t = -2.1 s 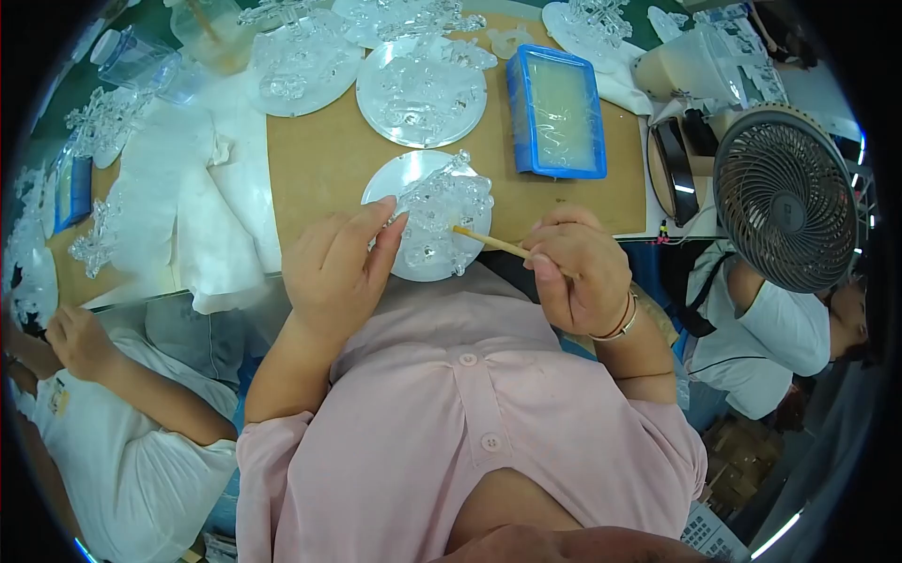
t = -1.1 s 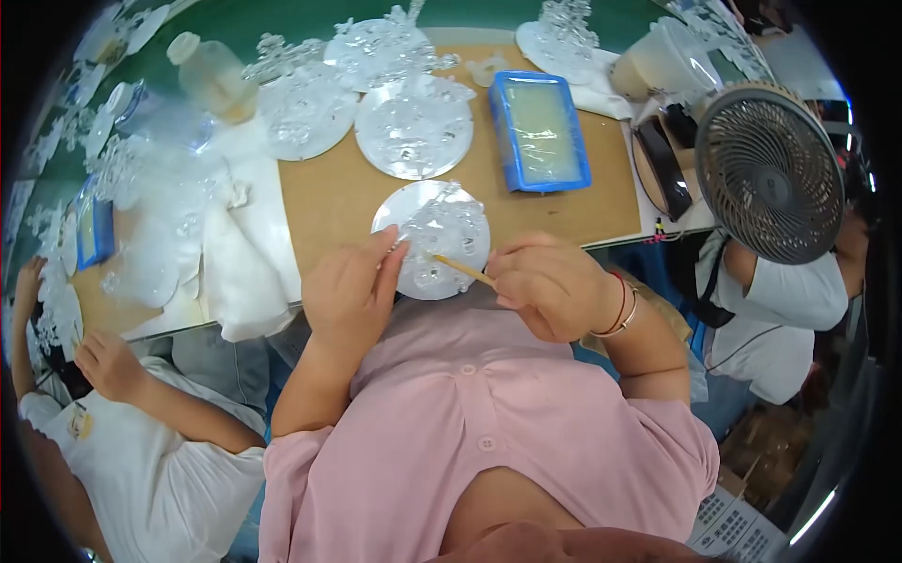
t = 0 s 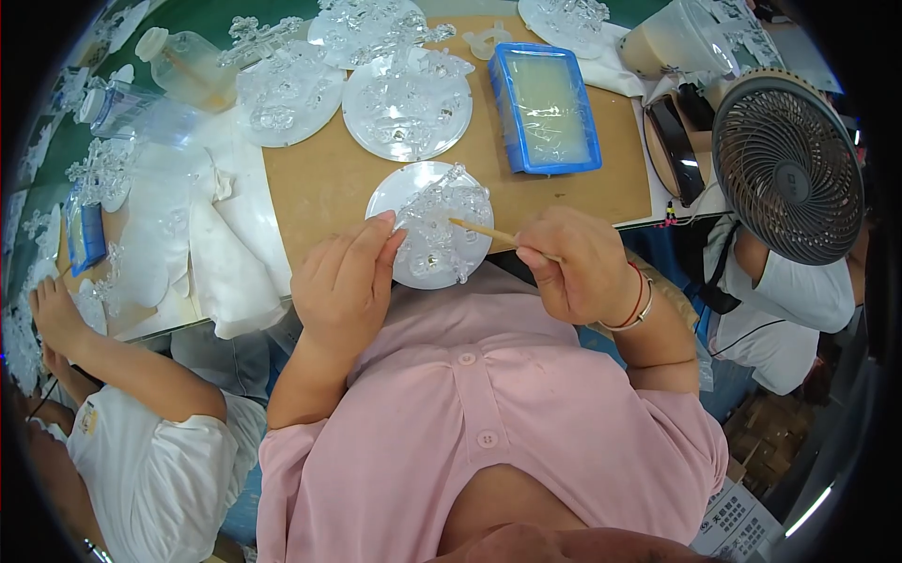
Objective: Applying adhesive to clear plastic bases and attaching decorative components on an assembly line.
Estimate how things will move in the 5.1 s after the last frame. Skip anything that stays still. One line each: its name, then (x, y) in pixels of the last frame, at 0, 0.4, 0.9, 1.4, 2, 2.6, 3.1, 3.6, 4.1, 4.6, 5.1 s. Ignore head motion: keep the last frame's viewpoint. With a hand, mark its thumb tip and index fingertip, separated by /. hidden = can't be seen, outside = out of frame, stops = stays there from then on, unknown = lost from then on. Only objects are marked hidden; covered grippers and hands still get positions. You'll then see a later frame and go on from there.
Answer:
wooden-handled glue brush: (490, 232) (524, 198) (541, 239) (544, 233) (546, 257) (566, 245) (567, 253) (556, 266) (604, 257) (613, 171) (632, 181)
clear ornament on round white base: (428, 225) (434, 224) (439, 223) (438, 223) (451, 224) (469, 213) (476, 218) (477, 214) (471, 215) (476, 218) (482, 213)
left hand: (391, 237)/(386, 218) (387, 236)/(382, 219) (378, 236)/(372, 221) (372, 248)/(355, 227) (360, 259)/(422, 195) (432, 276)/(423, 201) (460, 282)/(424, 214) (477, 282)/(432, 226) (465, 279)/(437, 223) (474, 272)/(443, 226) (465, 281)/(417, 211)
right hand: (520, 244)/(519, 238) (545, 196)/(546, 187) (573, 247)/(575, 240) (578, 254)/(577, 251) (574, 276)/(577, 271) (590, 257)/(592, 252) (593, 267)/(593, 265) (583, 285)/(586, 279) (646, 275)/(637, 265) (650, 175)/(643, 166) (659, 189)/(656, 179)

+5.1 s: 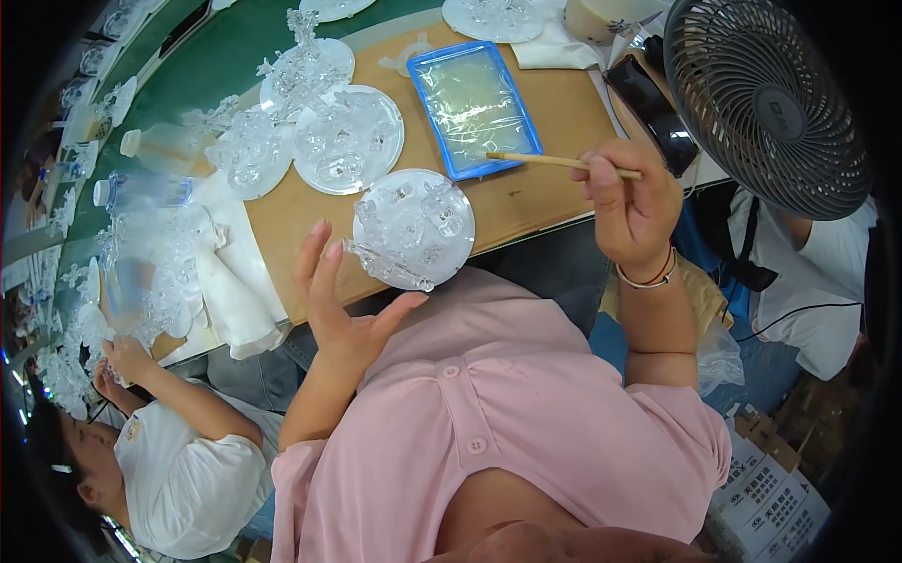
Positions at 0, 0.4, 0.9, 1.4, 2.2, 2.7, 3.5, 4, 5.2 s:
wooden-handled glue brush: (557, 162) (568, 222) (527, 227) (523, 248) (514, 289) (496, 275) (500, 275) (518, 247) (643, 212)
clear ornament on round white base: (413, 229) (411, 228) (411, 232) (423, 235) (430, 241) (412, 237) (416, 234) (420, 229) (245, 220)
left hand: (419, 294)/(335, 242) (389, 281)/(345, 232) (362, 273)/(360, 251) (392, 284)/(386, 271) (411, 322)/(401, 270) (418, 284)/(401, 270) (416, 284)/(414, 271) (432, 275)/(430, 264) (134, 270)/(123, 245)
right hand: (592, 163)/(588, 152) (631, 210)/(616, 204) (561, 218)/(558, 215) (552, 252)/(554, 247) (549, 293)/(551, 293) (523, 274)/(527, 275) (528, 286)/(530, 285) (555, 261)/(557, 262) (748, 284)/(732, 251)

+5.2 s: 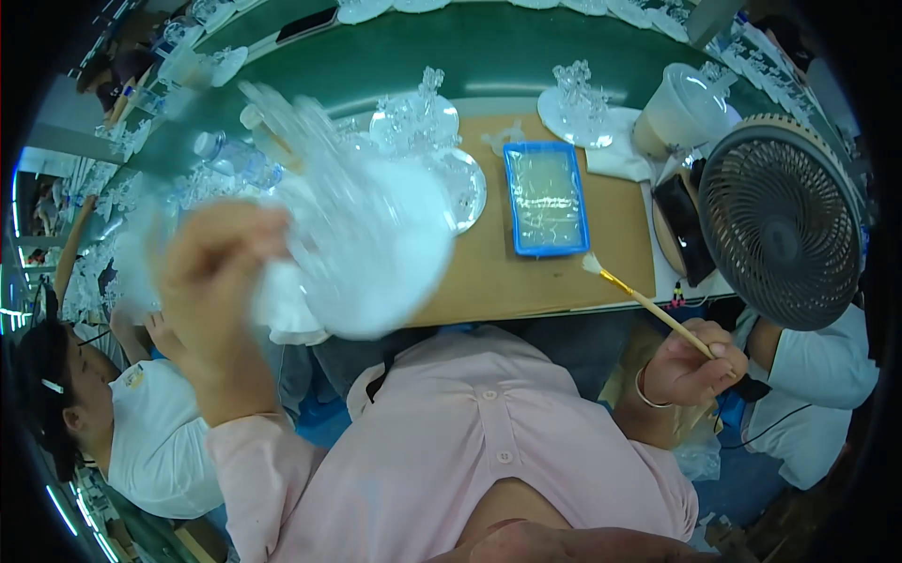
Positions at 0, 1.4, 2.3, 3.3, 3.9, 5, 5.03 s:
wooden-handled glue brush: (653, 308) (633, 273) (590, 244) (584, 234) (616, 250) (497, 291) (496, 290)
clear ornament on round white base: (364, 236) (408, 61) (408, 61) (408, 61) hidden hidden hidden
clear ornament on round white base: hidden (319, 254) (411, 287) (434, 260) (448, 265) stops
clear ornament on round white base: (454, 190) (454, 190) (422, 183) (326, 206) stops
left hand: (269, 238)/(267, 214) (269, 220)/(275, 213) (400, 146)/(388, 140) (395, 247)/(387, 241) (409, 263)/(401, 251) (420, 267)/(411, 253) (421, 267)/(413, 252)
right hand: (725, 373)/(716, 347) (690, 295)/(683, 285) (620, 247)/(618, 242) (606, 226)/(606, 222) (679, 249)/(669, 246) (518, 287)/(517, 289) (519, 287)/(518, 289)

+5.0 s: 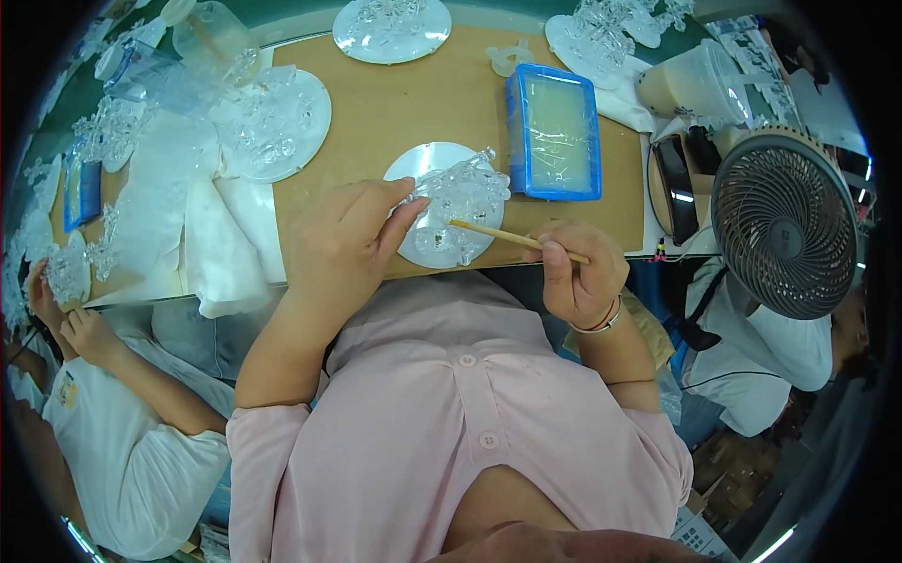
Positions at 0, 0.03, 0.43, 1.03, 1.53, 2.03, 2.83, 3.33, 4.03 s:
wooden-handled glue brush: (514, 239) (514, 238) (486, 240) (443, 236) (514, 213) (556, 183) (557, 241) (517, 243) (549, 237)
left hand: (409, 202)/(400, 183) (411, 202)/(403, 183) (420, 205)/(410, 189) (424, 205)/(415, 189) (420, 202)/(414, 185) (407, 196)/(406, 182) (395, 201)/(389, 189) (388, 226)/(378, 194) (414, 271)/(431, 183)
right hand: (542, 238)/(542, 240) (545, 237)/(543, 240) (537, 259)/(534, 252) (473, 287)/(464, 287) (539, 218)/(543, 210) (574, 180)/(571, 176) (582, 249)/(584, 247) (547, 268)/(550, 265) (574, 252)/(574, 250)

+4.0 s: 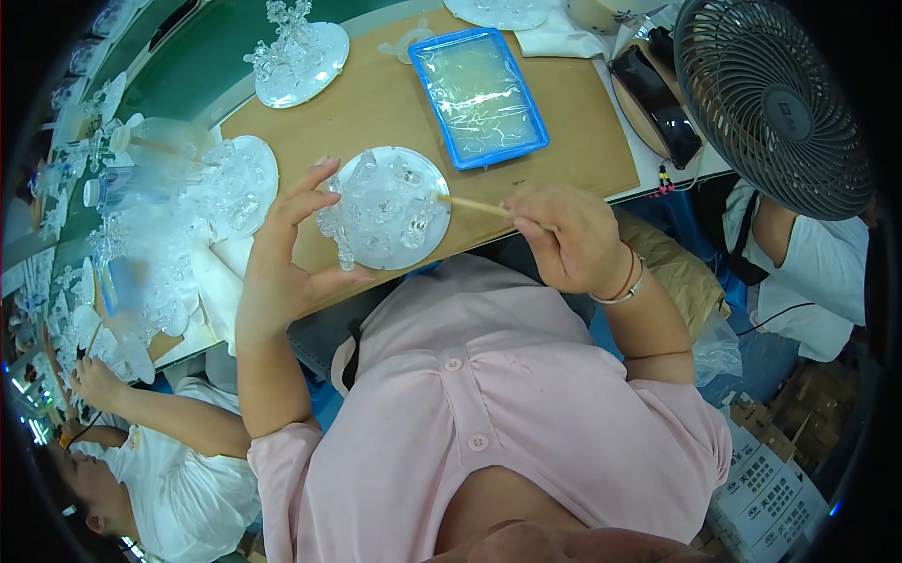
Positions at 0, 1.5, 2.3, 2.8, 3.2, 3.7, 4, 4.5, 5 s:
wooden-handled glue brush: (486, 208) (549, 158) (498, 221) (478, 233) (480, 220) (483, 225) (521, 193) (517, 212) (476, 213)
left hand: (371, 280)/(347, 199) (413, 259)/(332, 197) (405, 261)/(335, 202) (346, 236)/(335, 202) (362, 247)/(342, 236) (340, 239)/(316, 219) (349, 247)/(344, 232) (374, 253)/(369, 239) (383, 256)/(378, 244)
right hand: (523, 216)/(519, 213) (599, 170)/(590, 157) (531, 227)/(527, 222) (519, 247)/(515, 248) (519, 222)/(513, 219) (522, 233)/(520, 229) (606, 218)/(592, 207) (587, 222)/(574, 207) (504, 198)/(499, 195)

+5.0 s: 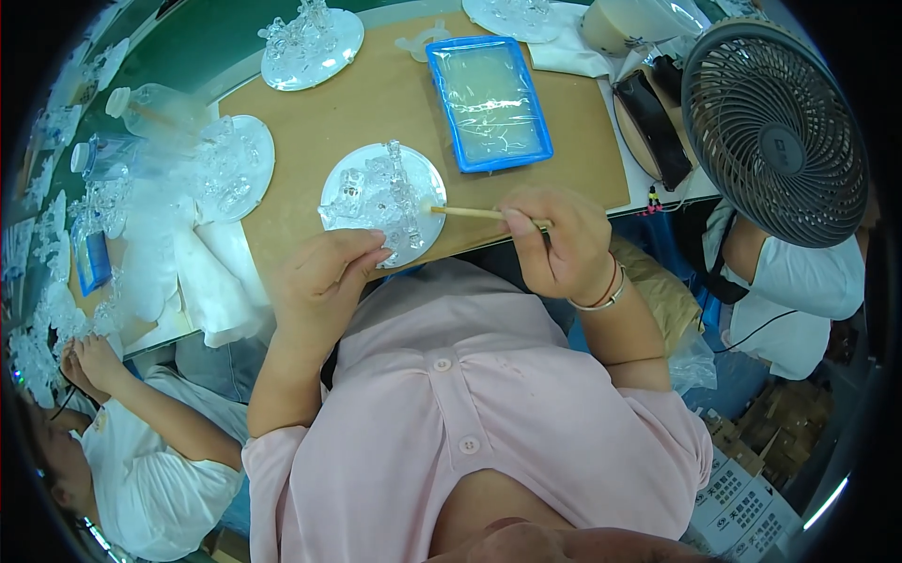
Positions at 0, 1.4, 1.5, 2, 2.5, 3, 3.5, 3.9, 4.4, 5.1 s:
wooden-handled glue brush: (482, 214) (500, 226) (490, 236) (505, 220) (614, 186) (581, 138) (560, 141) (594, 92) (568, 160) (535, 132)
clear ornament on round white base: (382, 204) (394, 186) (395, 187) (392, 186) (292, 123) (282, 3) outside stops
clear ornament on round white base: hidden hidden hidden hidden (62, 157) (62, 157) (83, 143) hidden (323, 204) (346, 195)
left hand: (378, 250)/(376, 237) (412, 228)/(404, 220) (414, 228)/(405, 220) (410, 224)/(403, 217) (166, 52)/(165, 50) (211, 11)/outside (87, 134)/(85, 131) unknown
right hand: (510, 201)/(507, 197) (538, 239)/(531, 238) (533, 247)/(528, 247) (551, 225)/(541, 225) (741, 257)/(721, 215) (708, 173)/(686, 146) (709, 134)/(677, 125) (734, 179)/(698, 135) (638, 167)/(613, 165) (570, 107)/(566, 116)

